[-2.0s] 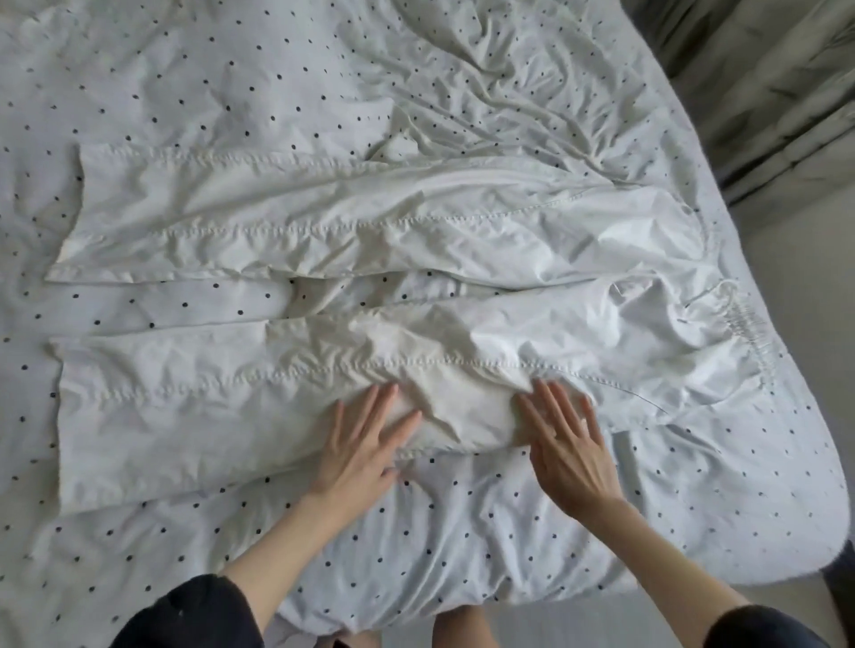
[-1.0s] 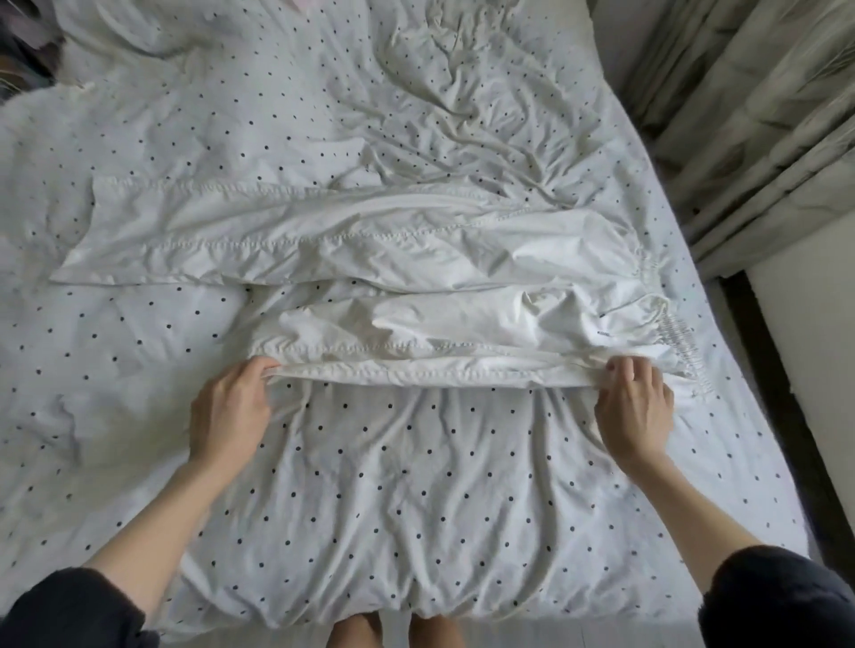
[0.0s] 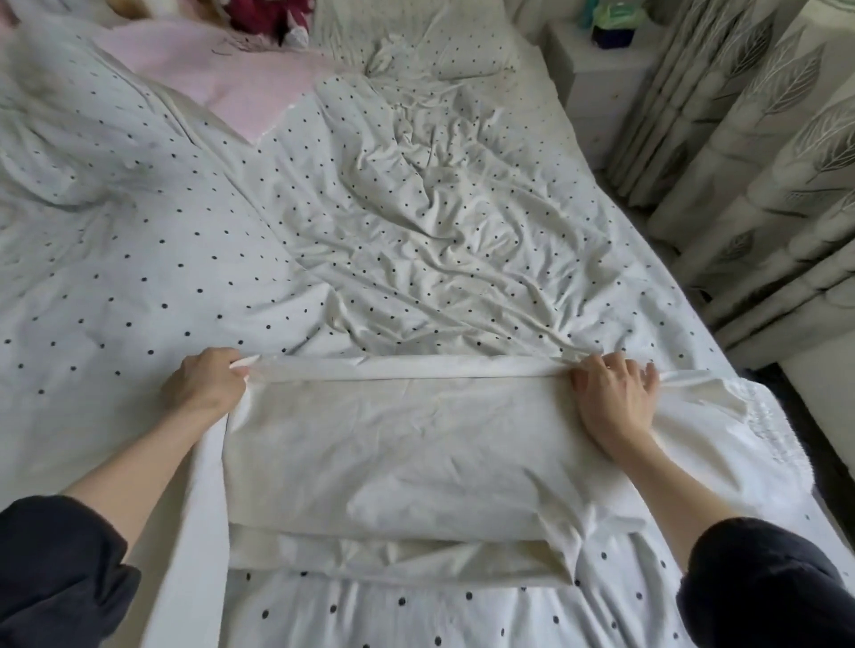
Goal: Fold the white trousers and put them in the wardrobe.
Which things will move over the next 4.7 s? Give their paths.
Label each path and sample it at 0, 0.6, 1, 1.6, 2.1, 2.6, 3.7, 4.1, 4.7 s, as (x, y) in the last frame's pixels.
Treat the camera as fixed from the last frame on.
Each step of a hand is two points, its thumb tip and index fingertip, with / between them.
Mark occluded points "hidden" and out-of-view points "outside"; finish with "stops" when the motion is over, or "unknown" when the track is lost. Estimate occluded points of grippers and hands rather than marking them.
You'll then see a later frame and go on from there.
white trousers: (407, 461) (352, 455) (353, 444) (326, 426) (294, 431) (295, 452) (205, 451) (299, 457) (322, 452)
left hand: (239, 369)/(245, 373) (237, 454)/(197, 452) (24, 571)/outside outside (93, 510)/(92, 456) outside/(42, 521) outside (102, 497)/(136, 465) (85, 474)/(98, 453)
right hand: (586, 374)/(593, 367) (367, 425)/(376, 375) (274, 568)/(287, 504) (274, 531)/(245, 472) (279, 553)/(227, 462) (280, 586)/(217, 506) outside (164, 426)/(221, 415) (153, 498)/(168, 444)

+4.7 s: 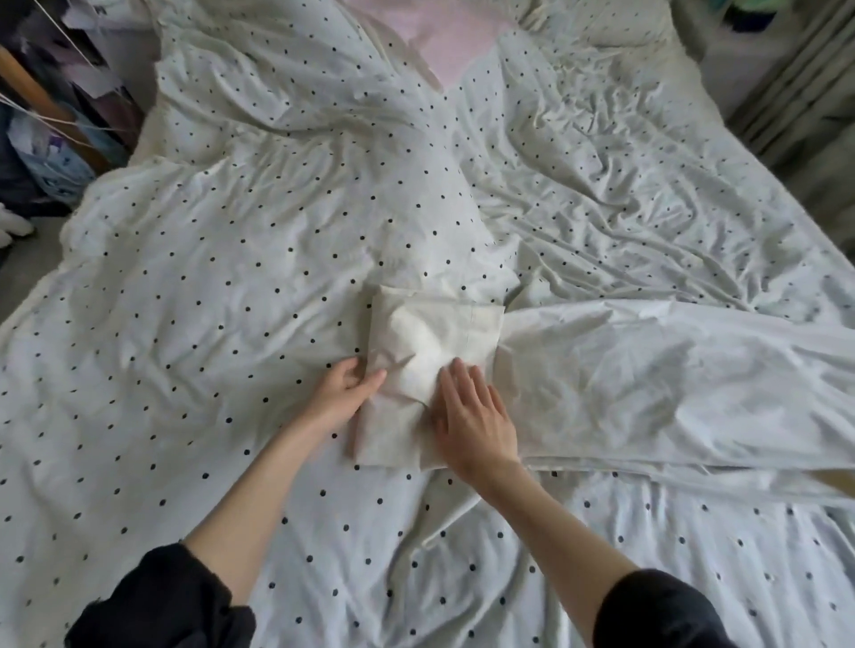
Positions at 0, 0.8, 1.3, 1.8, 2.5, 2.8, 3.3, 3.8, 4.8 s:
white trousers: (574, 385) (783, 384) (757, 391) (792, 438) (831, 539) (840, 498) (791, 485) outside (828, 467)
left hand: (387, 376)/(374, 362) (645, 332)/(640, 317) (516, 374)/(517, 377) (592, 470)/(573, 439) (676, 593)/(632, 520) (837, 555)/(790, 510) (676, 538)/(643, 522) (854, 511)/(791, 456) (808, 454)/(781, 399)
right hand: (440, 405)/(443, 360) (694, 363)/(666, 351) (635, 395)/(609, 358) (642, 441)/(620, 407) (684, 550)/(636, 539) outside/(840, 496) (745, 538)/(735, 468) (800, 519)/(746, 473) (817, 493)/(827, 454)

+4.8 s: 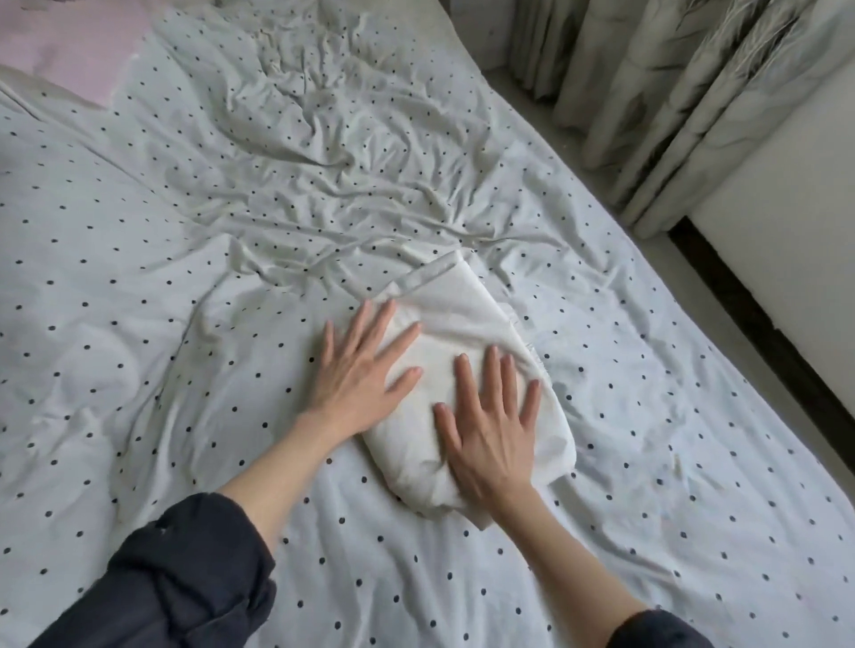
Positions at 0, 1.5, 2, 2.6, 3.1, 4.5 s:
white trousers: (454, 374) (430, 395) (429, 401) (403, 534) outside hidden
left hand: (418, 373)/(416, 324) (358, 406)/(350, 401) (346, 409)/(342, 406) (303, 517)/(302, 503) outside unknown
right hand: (441, 404)/(465, 359) (496, 361)/(502, 360) (498, 366)/(507, 364) (494, 496)/(501, 500) outside unknown

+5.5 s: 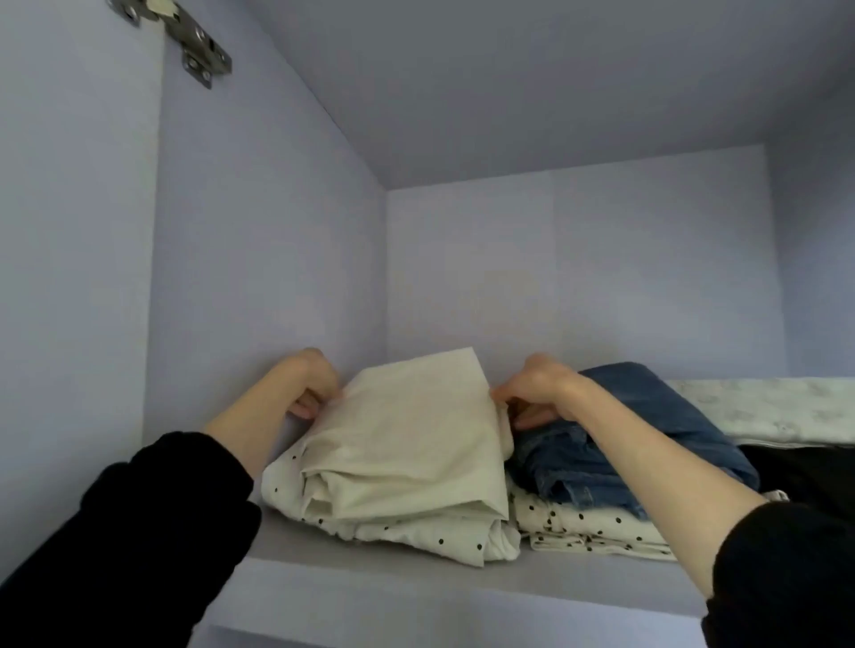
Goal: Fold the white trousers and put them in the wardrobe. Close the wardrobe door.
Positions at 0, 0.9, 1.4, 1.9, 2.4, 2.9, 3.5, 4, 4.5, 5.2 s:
white trousers: (412, 438) (408, 448) (368, 476) (368, 476) (368, 476) (368, 476) hidden hidden hidden hidden
wardrobe door with long black handle: (70, 267) (70, 267) (70, 267) (70, 267) outside hidden hidden hidden hidden hidden
left hand: (339, 397)/(331, 393) (439, 482)/(435, 436) unknown
right hand: (487, 397)/(500, 398) (517, 529)/(503, 490) unknown

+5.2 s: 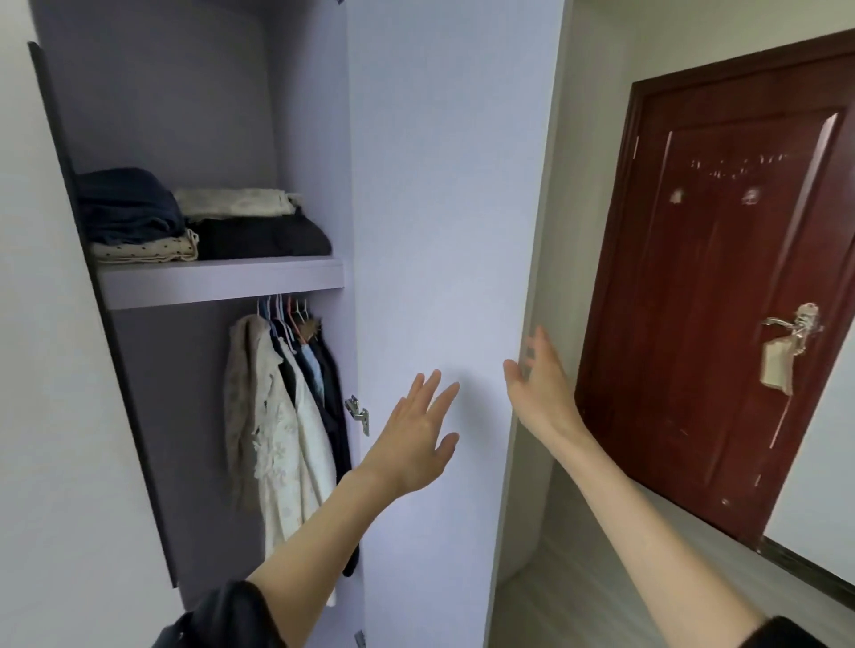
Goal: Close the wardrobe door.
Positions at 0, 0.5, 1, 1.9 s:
plain wardrobe door: (444, 307) (387, 329) (259, 305) (247, 252)
left hand: (453, 426)/(453, 373) (434, 437)/(369, 349) (189, 412)/(86, 347) (130, 332)/(59, 277)
right hand: (507, 361)/(532, 321) (440, 372)/(412, 346) (211, 362)/(207, 279) (166, 314)/(168, 280)

